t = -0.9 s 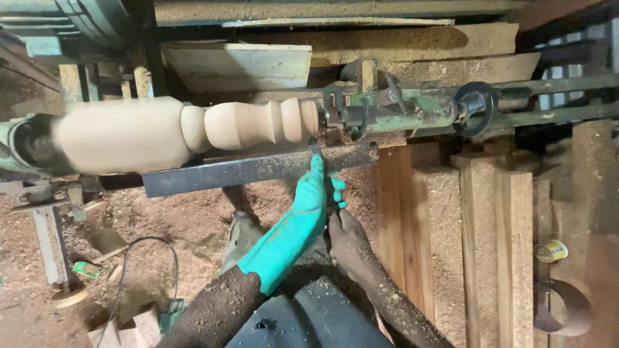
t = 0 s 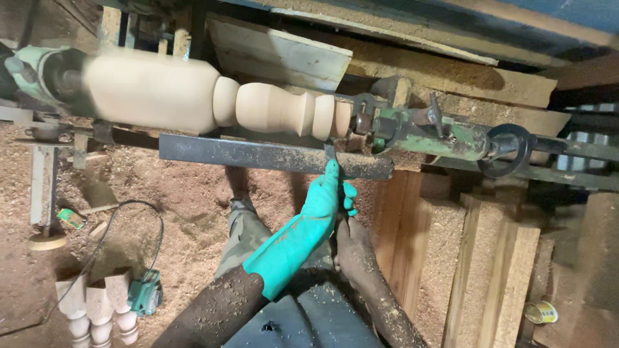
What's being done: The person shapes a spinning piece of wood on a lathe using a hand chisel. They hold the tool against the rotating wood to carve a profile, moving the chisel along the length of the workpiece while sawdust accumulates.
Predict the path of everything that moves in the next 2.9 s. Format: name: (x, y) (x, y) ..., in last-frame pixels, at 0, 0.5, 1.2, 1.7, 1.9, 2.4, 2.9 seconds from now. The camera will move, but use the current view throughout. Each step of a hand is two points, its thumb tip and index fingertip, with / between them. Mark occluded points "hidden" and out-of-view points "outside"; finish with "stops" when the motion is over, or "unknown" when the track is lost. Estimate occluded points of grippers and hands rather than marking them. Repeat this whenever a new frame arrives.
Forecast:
left hand: (331, 163)/(347, 188) (339, 164)/(352, 187) (353, 166)/(366, 188) (348, 165)/(364, 189) (350, 165)/(365, 193) (343, 163)/(359, 192) (336, 162)/(357, 187)
right hand: (341, 216)/(334, 230) (340, 219)/(330, 230) (343, 217)/(335, 221) (351, 222)/(342, 230) (337, 217)/(324, 225) (350, 218)/(340, 225) (351, 215)/(347, 230)

